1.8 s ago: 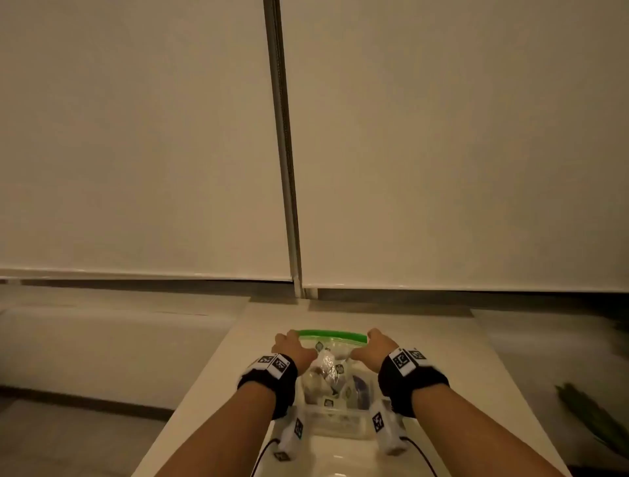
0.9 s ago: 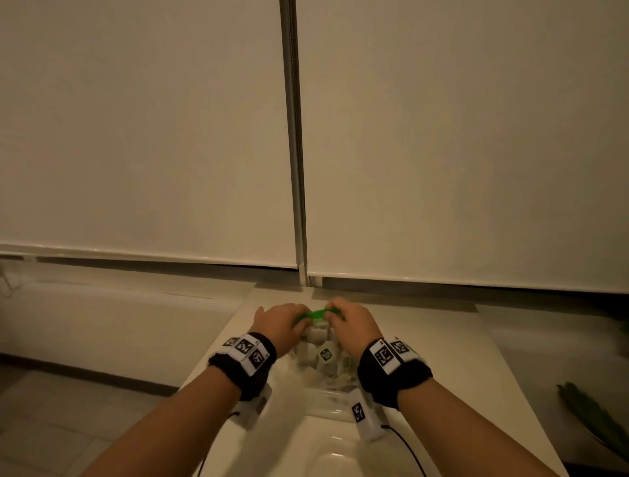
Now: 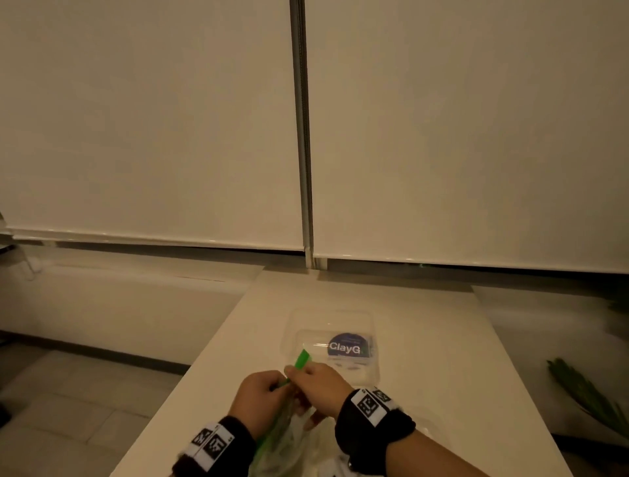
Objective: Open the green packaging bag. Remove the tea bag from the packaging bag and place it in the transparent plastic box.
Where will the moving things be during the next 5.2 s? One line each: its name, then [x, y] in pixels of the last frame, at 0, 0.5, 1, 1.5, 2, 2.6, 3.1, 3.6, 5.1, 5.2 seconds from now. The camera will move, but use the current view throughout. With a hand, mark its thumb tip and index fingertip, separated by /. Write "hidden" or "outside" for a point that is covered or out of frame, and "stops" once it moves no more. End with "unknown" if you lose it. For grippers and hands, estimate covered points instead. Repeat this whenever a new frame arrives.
clear zip bag with green seal: [283, 433] [300, 454] [303, 457] [311, 463] [306, 462] [286, 429] [283, 416] [293, 421] [316, 427] [325, 423]
left hand: [290, 388]/[284, 407] [309, 411]/[309, 413] [320, 412]/[318, 412] [324, 425]/[320, 412] [321, 415]/[308, 409] [263, 395]/[268, 400] [269, 381]/[287, 386] [278, 393]/[289, 397] [315, 411]/[305, 363] [334, 413]/[330, 371]
right hand: [284, 366]/[293, 388] [307, 399]/[311, 406] [319, 405]/[320, 409] [328, 412]/[327, 414] [312, 411]/[317, 420] [332, 423]/[335, 412] [315, 404]/[308, 390] [316, 398]/[307, 403] [345, 372]/[343, 376] [358, 369]/[357, 373]

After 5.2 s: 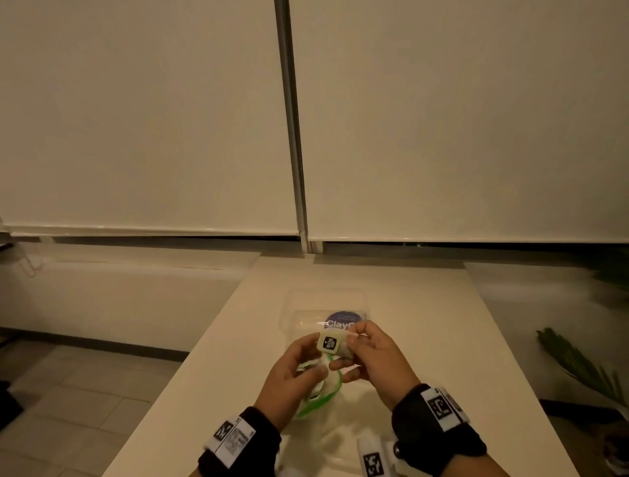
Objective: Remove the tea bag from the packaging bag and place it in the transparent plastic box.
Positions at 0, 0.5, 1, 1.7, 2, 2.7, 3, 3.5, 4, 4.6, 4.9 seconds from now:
white tea bag with green tag: [334, 343] [403, 368] [439, 390] [439, 367] [437, 386] [428, 383] [424, 381] stops
white tea bag with green tag: hidden hidden hidden hidden hidden hidden hidden hidden hidden [338, 345] [345, 333]
left hand: [326, 374]/[323, 339] [389, 366]/[391, 372] [425, 405]/[434, 399] [425, 396]/[431, 392] [416, 416]/[411, 402] [402, 437]/[404, 426] [399, 431]/[401, 420] [320, 381]/[318, 370] [300, 401]/[305, 387] [336, 328]/[343, 327] [348, 313]/[351, 309]
right hand: [349, 336]/[347, 339] [402, 370]/[399, 350] [431, 379]/[425, 381] [430, 357]/[422, 358] [435, 375]/[427, 377] [423, 374]/[425, 378] [423, 374]/[420, 367] [413, 364]/[412, 350] [370, 348]/[367, 338] [352, 343]/[350, 332] [349, 325]/[355, 330]

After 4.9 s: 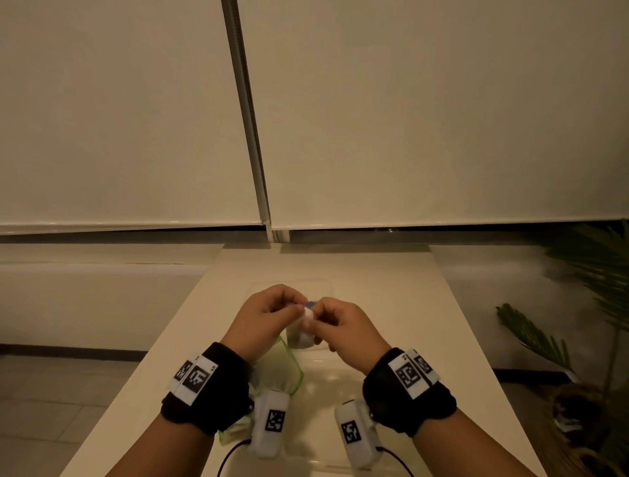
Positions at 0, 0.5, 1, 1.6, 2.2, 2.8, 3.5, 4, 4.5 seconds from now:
white tea bag with green tag: [301, 331] [357, 288] [369, 328] [392, 323] [396, 321] [349, 361] [363, 340] [367, 339] [365, 347]
white tea bag with green tag: hidden hidden [278, 344] hidden hidden [253, 361] hidden hidden hidden
left hand: [303, 310]/[307, 306] [296, 331]/[306, 331] [283, 302]/[291, 302] [294, 332]/[301, 327] [263, 335]/[273, 341] [273, 314]/[279, 309] [306, 345]/[298, 351] [306, 348]/[298, 352] [308, 341]/[305, 342]
right hand: [306, 322]/[312, 327] [367, 270]/[360, 275] [369, 320]/[372, 305] [393, 297]/[381, 288] [396, 292]/[387, 282] [328, 365]/[317, 345] [345, 349]/[350, 349] [350, 348]/[353, 354] [338, 366]/[348, 361]

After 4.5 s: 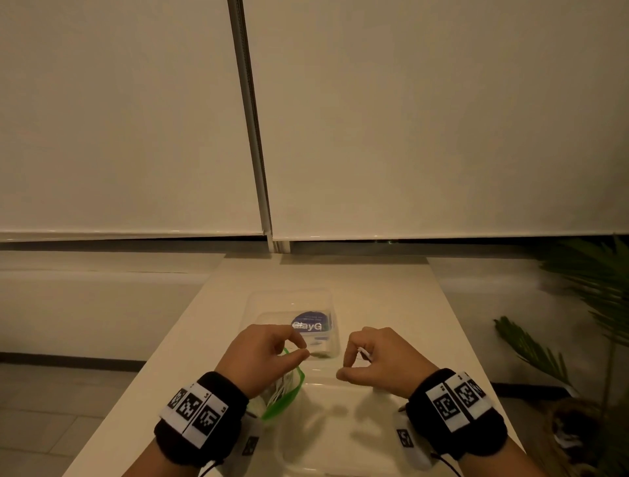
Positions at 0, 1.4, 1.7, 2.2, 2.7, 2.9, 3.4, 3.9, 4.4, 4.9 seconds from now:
white tea bag with green tag: [364, 354] [375, 333] [378, 335] [383, 331] [384, 331] [381, 337] [381, 352] [363, 363] [359, 361] [357, 358]
white tea bag with green tag: hidden hidden hidden hidden hidden hidden hidden hidden [303, 427] [289, 429]
left hand: [308, 348]/[306, 349] [336, 343]/[330, 332] [328, 338]/[334, 333] [321, 347]/[326, 345] [320, 336]/[320, 338] [320, 324]/[314, 334] [317, 324]/[324, 336] [341, 373]/[354, 336] [339, 361]/[325, 374] [313, 342]/[324, 376]
right hand: [337, 372]/[347, 368] [346, 333]/[361, 343] [346, 333]/[361, 343] [350, 327]/[358, 334] [357, 323]/[356, 328] [354, 326]/[354, 332] [363, 357]/[363, 359] [362, 351]/[356, 361] [353, 358]/[351, 363] [340, 365]/[333, 353]

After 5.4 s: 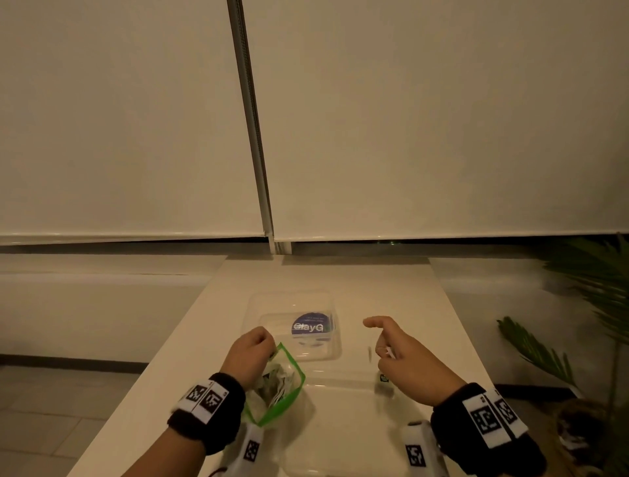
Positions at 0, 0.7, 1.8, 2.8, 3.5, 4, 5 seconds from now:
white tea bag with green tag: [389, 353] [353, 345] [357, 349] [361, 359] [371, 392] [364, 389] [387, 367]
white tea bag with green tag: [306, 426] [328, 421] hidden [314, 392] [290, 349] [283, 344] [310, 400]
left hand: [270, 347]/[272, 355] [370, 365]/[365, 377] [347, 337]/[347, 356] [346, 346]/[349, 358] [309, 295]/[317, 311] [307, 295]/[309, 311] [350, 371]/[348, 379]
right hand: [382, 360]/[359, 325] [358, 347]/[353, 296] [350, 361]/[364, 348] [363, 360]/[362, 324] [359, 362]/[371, 387] [361, 395]/[354, 380] [382, 345]/[392, 359]

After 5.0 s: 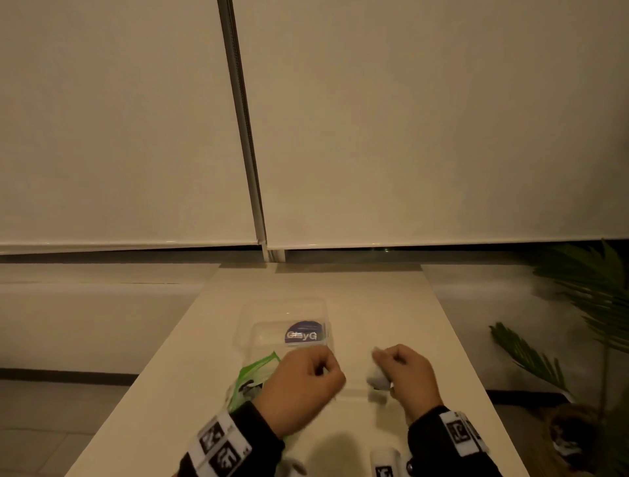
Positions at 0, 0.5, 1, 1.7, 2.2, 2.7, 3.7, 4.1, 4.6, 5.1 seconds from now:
white tea bag with green tag: [378, 375] [364, 376] [362, 393] [358, 391] [360, 382] [361, 373] [372, 375] [384, 388] [380, 396] [380, 394]
white tea bag with green tag: [301, 410] [314, 438] hidden hidden hidden [326, 428] [337, 423] [326, 426] [315, 454] [318, 448]
left hand: [341, 380]/[339, 388] [342, 398]/[352, 402] [352, 352]/[357, 340] [335, 364]/[340, 352] [338, 372]/[336, 377] [343, 378]/[350, 370] [367, 366]/[366, 376] [350, 365]/[349, 362] [346, 389]/[351, 382] [348, 391]/[357, 377]
right hand: [373, 353]/[384, 367] [353, 351]/[363, 365] [348, 370]/[353, 384] [354, 370]/[343, 380] [353, 358]/[341, 372] [361, 350]/[342, 359] [372, 354]/[369, 360] [386, 385]/[385, 387] [383, 391]/[381, 390] [380, 365]/[380, 363]

